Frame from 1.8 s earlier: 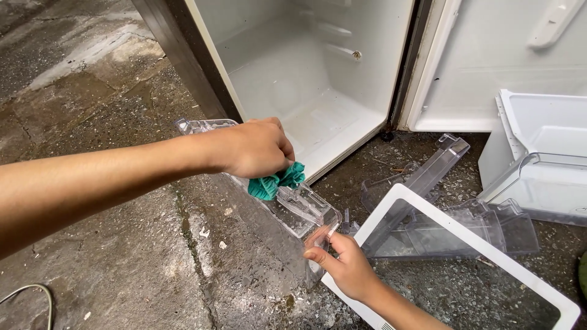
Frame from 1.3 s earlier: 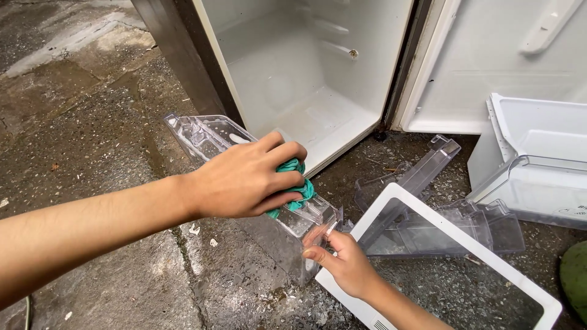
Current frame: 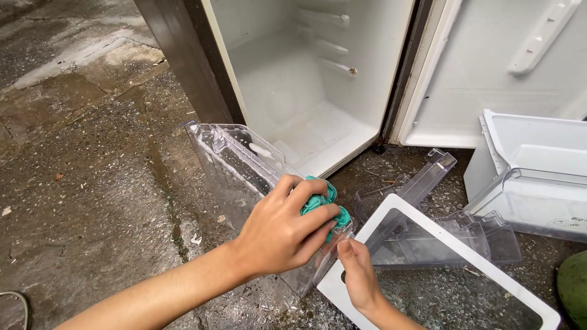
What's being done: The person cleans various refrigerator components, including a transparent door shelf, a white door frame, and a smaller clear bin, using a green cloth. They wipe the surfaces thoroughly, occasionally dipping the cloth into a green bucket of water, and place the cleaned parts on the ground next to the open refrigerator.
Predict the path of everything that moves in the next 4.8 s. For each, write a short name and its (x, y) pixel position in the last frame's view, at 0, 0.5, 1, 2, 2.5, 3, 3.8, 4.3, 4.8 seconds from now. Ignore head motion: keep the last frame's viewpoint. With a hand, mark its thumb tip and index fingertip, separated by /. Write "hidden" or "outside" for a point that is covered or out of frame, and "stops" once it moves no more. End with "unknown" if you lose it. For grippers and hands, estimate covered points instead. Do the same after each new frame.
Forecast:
green cloth: (325, 207) (206, 142) (280, 185) (300, 218) (301, 238) (130, 220) (289, 207) (90, 161) (155, 165)
clear ribbed plastic tray: (257, 197) (258, 208) (253, 200) (201, 252) (215, 254) (221, 251) (222, 249) (243, 242) (266, 227)
left hand: (332, 220)/(334, 211) (210, 141)/(208, 138) (287, 189)/(277, 187) (303, 226)/(302, 214) (302, 244)/(296, 235) (132, 231)/(144, 219) (302, 220)/(294, 209) (85, 139)/(85, 151) (174, 178)/(167, 155)
right hand: (344, 240)/(324, 260) (329, 217)/(307, 253) (346, 212)/(316, 246) (330, 236)/(307, 260) (328, 240)/(328, 258) (325, 222)/(321, 259) (329, 220)/(309, 256) (351, 214)/(324, 243) (385, 203)/(359, 213)

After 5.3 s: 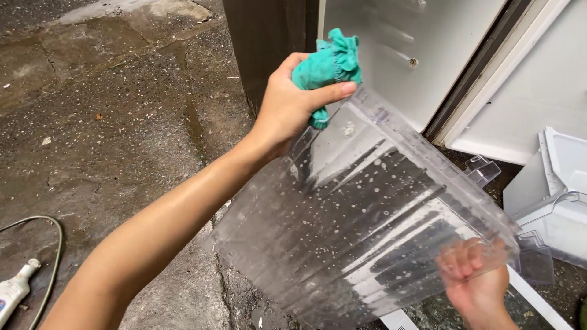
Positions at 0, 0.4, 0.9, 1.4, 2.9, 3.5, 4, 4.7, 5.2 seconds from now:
green cloth: (328, 72) (476, 190) (489, 201) (516, 218) (479, 233) (447, 202) (315, 96) outside outside
clear ribbed plastic tray: (358, 220) (420, 304) (438, 315) (438, 309) (425, 306) (426, 296) (310, 251) (304, 276) (303, 273)
left hand: (352, 89)/(329, 64) (487, 213)/(473, 189) (508, 210)/(493, 197) (503, 222)/(522, 207) (463, 222)/(485, 219) (436, 195)/(449, 186) (318, 88)/(318, 85) outside outside
right hand: (488, 231)/(477, 262) outside (543, 312)/(528, 297) (530, 236)/(517, 256) (499, 218)/(487, 227) (481, 218)/(472, 228) outside/(344, 314) outside outside

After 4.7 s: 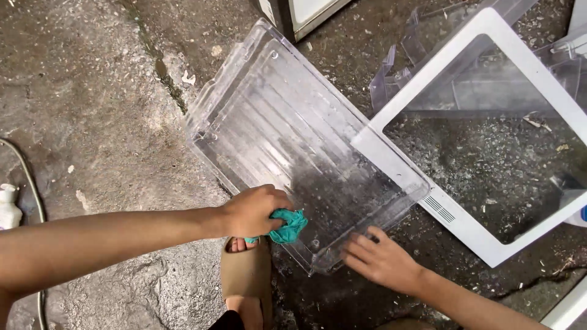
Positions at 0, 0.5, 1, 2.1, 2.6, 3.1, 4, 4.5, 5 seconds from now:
green cloth: (286, 225) (317, 233) (314, 244) (318, 227) (318, 233) (318, 172) (267, 168) (316, 128) (222, 78)
clear ribbed plastic tray: (303, 151) (301, 148) (305, 146) (301, 153) (300, 157) (303, 160) hidden hidden (273, 149)
left hand: (277, 220)/(286, 219) (308, 234)/(317, 234) (304, 251)/(307, 250) (314, 238)/(314, 238) (307, 245)/(312, 244) (320, 180)/(314, 177) (271, 177)/(265, 159) (317, 145)/(325, 137) (200, 98)/(234, 80)
right hand: (350, 255)/(344, 254) (361, 244)/(370, 250) (362, 234)/(363, 248) (359, 240)/(363, 258) stops

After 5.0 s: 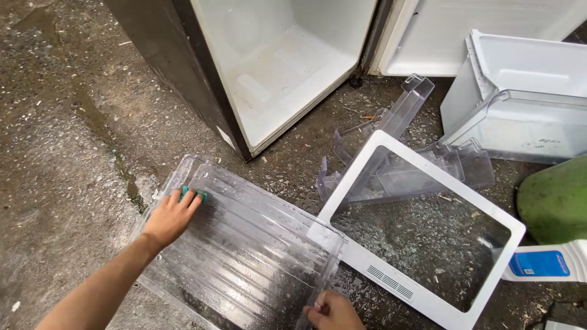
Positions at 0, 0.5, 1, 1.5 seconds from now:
green cloth: (191, 194) (151, 199) (301, 228) (310, 232)
clear ribbed plastic tray: (238, 252) (195, 244) (199, 237) (199, 237)
left hand: (170, 213)/(201, 195) (154, 207)/(151, 199) (332, 226)/(323, 218) (332, 229)/(329, 223)
right hand: (311, 314)/(313, 313) (273, 264)/(275, 270) (427, 318)/(420, 326) (516, 273)/(509, 286)

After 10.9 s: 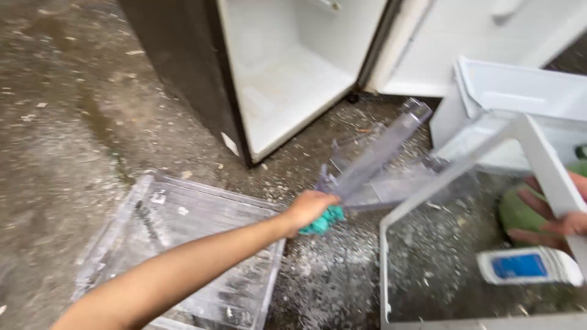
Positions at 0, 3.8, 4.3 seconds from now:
green cloth: (322, 220) (399, 281) (256, 246)
left hand: (338, 200)/(338, 204) (400, 262)/(401, 273) (272, 228)/(269, 237)

